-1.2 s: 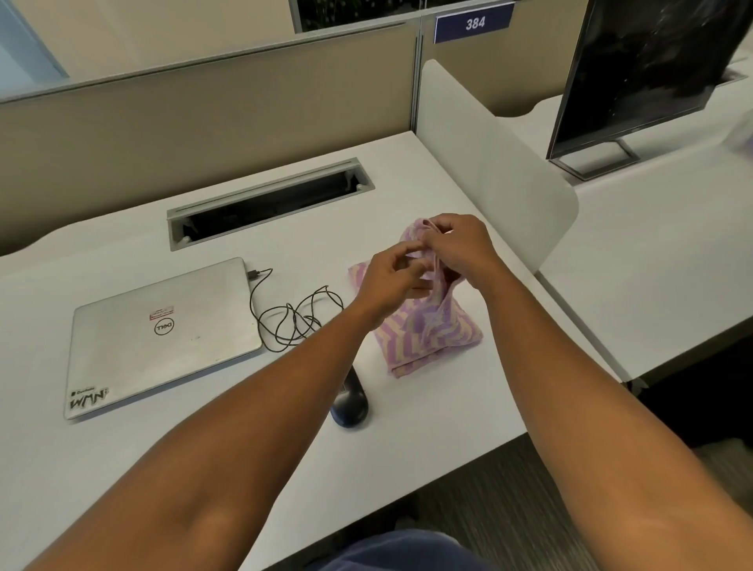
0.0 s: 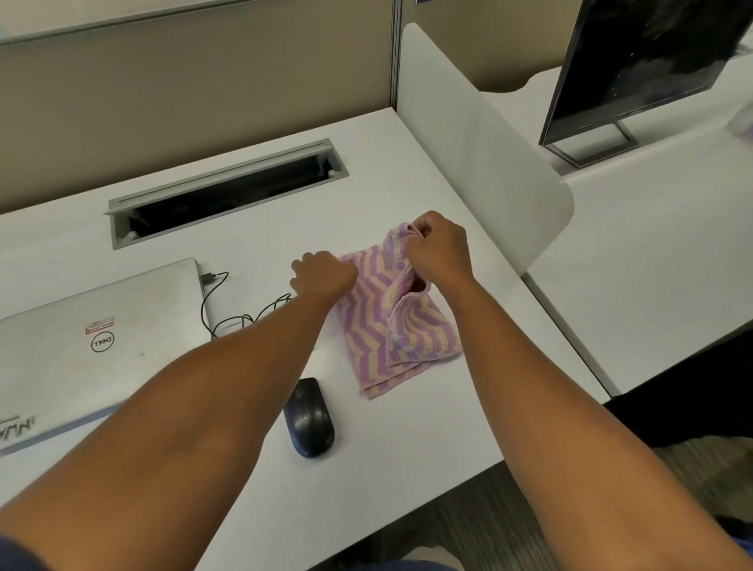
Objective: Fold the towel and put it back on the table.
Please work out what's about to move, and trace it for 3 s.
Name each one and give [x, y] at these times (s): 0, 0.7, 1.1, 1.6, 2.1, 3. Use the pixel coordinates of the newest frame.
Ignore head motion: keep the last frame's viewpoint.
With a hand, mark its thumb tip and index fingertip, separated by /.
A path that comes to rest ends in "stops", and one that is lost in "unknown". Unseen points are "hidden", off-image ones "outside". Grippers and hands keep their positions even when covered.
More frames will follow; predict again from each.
pink and cream zigzag towel: [394, 312] [380, 221] [361, 268] [365, 265] [377, 310] [382, 314]
left hand: [348, 260]/[330, 266] [329, 150]/[312, 200] [354, 178]/[364, 200] [341, 185]/[365, 189] [295, 212]/[325, 217] [324, 260]/[322, 258]
right hand: [415, 235]/[411, 235] [466, 165]/[459, 159] [385, 175]/[382, 170] [412, 209]/[434, 180] [409, 240]/[409, 255] [402, 253]/[413, 250]

